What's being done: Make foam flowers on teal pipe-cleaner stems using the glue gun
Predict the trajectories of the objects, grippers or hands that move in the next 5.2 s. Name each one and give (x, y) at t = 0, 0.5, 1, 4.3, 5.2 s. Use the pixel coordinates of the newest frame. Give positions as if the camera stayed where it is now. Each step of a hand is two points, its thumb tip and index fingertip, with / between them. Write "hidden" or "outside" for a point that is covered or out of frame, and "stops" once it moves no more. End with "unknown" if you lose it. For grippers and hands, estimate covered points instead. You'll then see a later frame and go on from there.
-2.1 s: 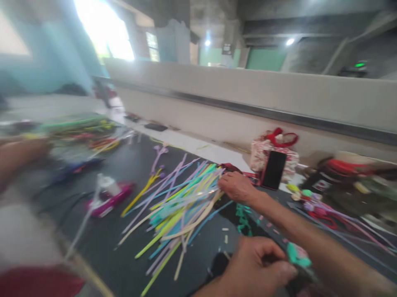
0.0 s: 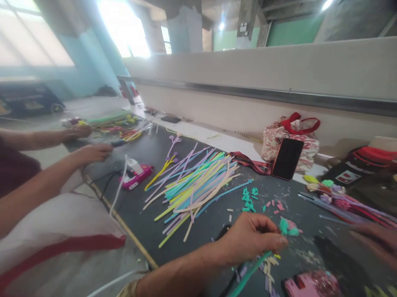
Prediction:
teal and pink foam flower on teal stem: (288, 228) (302, 252) (309, 265) (284, 232) (287, 235)
scissors with red and yellow handles: outside outside outside (301, 266) (295, 265)
left hand: (292, 244)/(281, 247) (303, 270)/(289, 266) (305, 278)/(290, 278) (297, 245)/(284, 247) (304, 253)/(290, 252)

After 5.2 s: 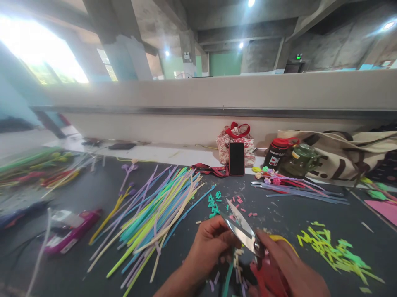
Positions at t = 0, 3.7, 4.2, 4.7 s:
teal and pink foam flower on teal stem: (232, 224) (226, 213) (227, 214) (225, 216)
left hand: (241, 232)/(238, 237) (229, 220)/(233, 230) (232, 223)/(233, 236) (233, 224)/(232, 237)

